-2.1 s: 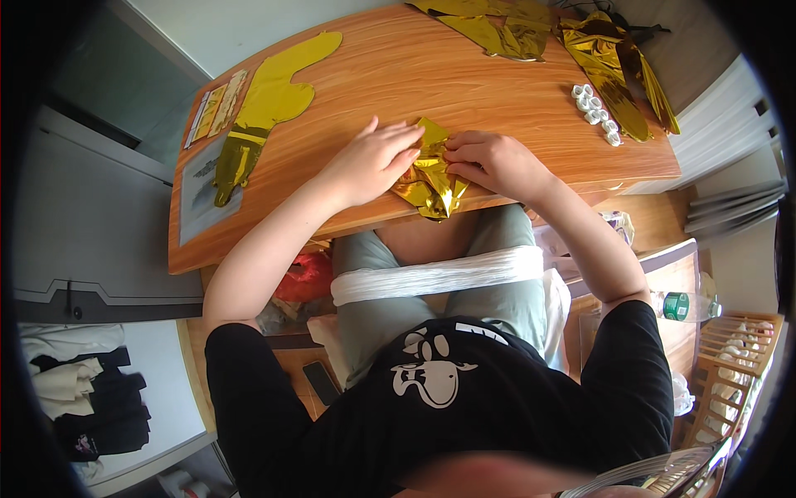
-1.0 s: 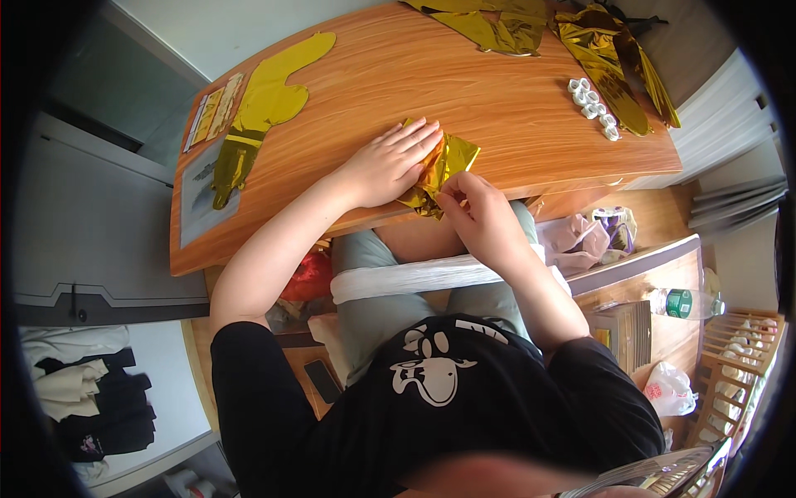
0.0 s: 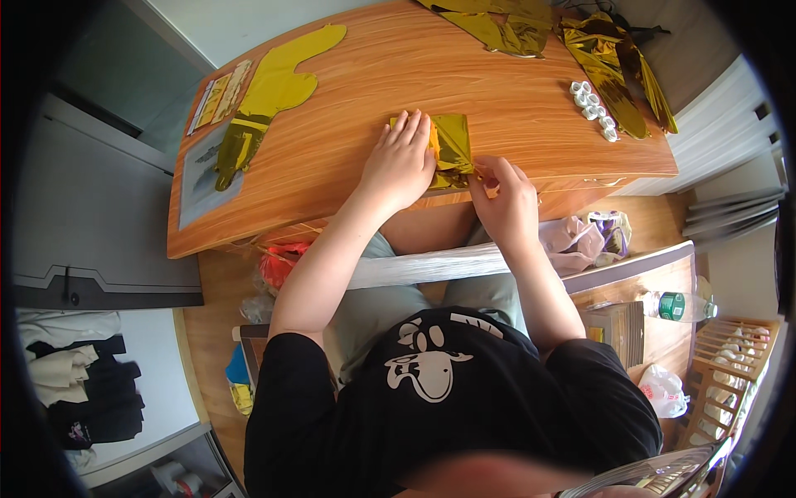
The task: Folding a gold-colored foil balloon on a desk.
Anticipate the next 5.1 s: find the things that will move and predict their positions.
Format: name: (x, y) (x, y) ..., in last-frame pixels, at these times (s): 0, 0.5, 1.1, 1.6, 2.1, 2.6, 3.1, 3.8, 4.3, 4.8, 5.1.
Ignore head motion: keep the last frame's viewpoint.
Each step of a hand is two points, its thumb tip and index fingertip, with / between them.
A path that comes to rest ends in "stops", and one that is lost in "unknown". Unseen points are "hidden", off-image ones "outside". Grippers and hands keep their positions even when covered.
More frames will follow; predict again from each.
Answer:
folded gold foil balloon: (437, 151) (440, 152) (440, 152) (440, 153) (438, 153) (436, 154) (427, 158) (422, 159) (423, 152) stops
right hand: (478, 178)/(484, 170) (484, 177)/(485, 164) (479, 179)/(480, 164) (489, 193)/(474, 170) (469, 164)/(459, 157) (447, 137)/(446, 132) (435, 125)/(437, 123) (436, 132)/(437, 122) (438, 133)/(438, 122) (459, 169)/(444, 149) (446, 192)/(435, 163)

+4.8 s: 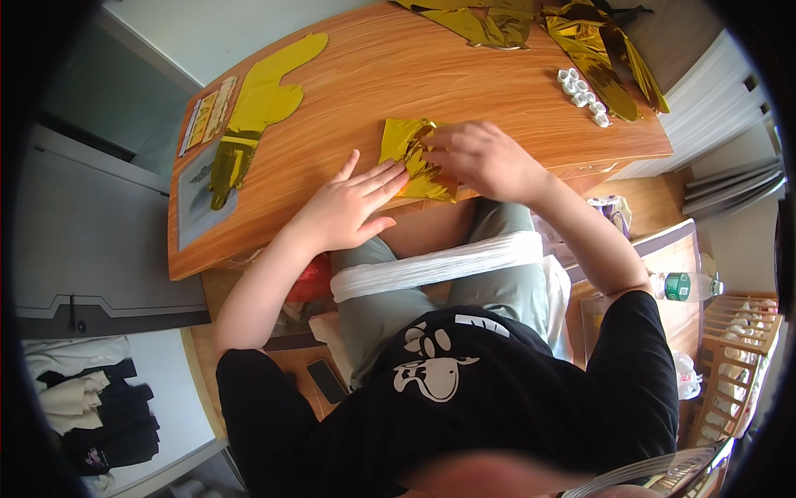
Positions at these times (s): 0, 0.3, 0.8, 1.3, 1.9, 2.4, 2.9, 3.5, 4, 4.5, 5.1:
folded gold foil balloon: (418, 158) (419, 153) (429, 152) (421, 152) (425, 154) (421, 147) (426, 157) stops
left hand: (391, 219)/(403, 172) (381, 187)/(396, 160) (433, 162)/(447, 129) (426, 168)/(449, 130) (429, 149)/(447, 119) (409, 105)/(426, 123) (429, 144)/(447, 114) (418, 156)/(452, 122) (437, 164)/(453, 133) (438, 165)/(455, 132) unknown
right hand: (451, 167)/(435, 149) (440, 191)/(427, 163) (429, 179)/(429, 167) (436, 163)/(430, 150) (462, 140)/(466, 119) (454, 142)/(446, 123) (458, 146)/(448, 132) (476, 155)/(475, 139) (483, 161)/(483, 151) (487, 174)/(482, 158) (474, 179)/(465, 154)

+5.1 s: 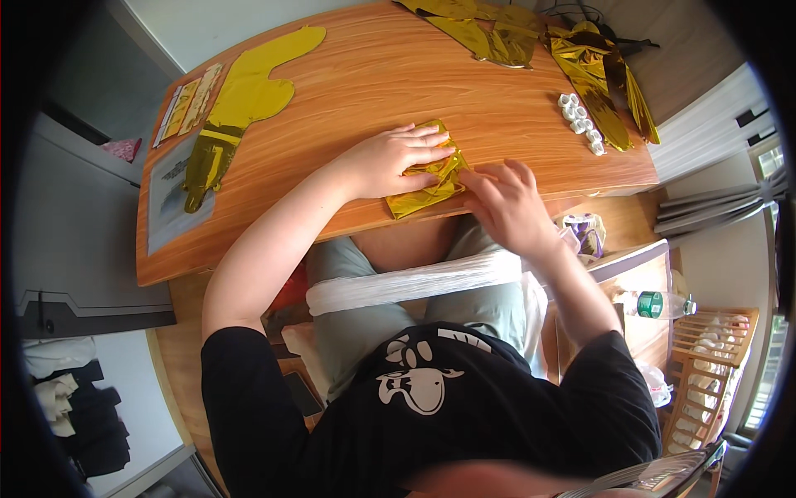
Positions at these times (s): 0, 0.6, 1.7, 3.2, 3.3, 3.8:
folded gold foil balloon: (428, 173) (425, 178) (408, 166) (404, 163) stops
right hand: (471, 201)/(465, 175) (461, 172)/(443, 158) (426, 152)/(430, 142) (420, 169)/(402, 140) (420, 173)/(403, 144) (418, 173)/(406, 145)

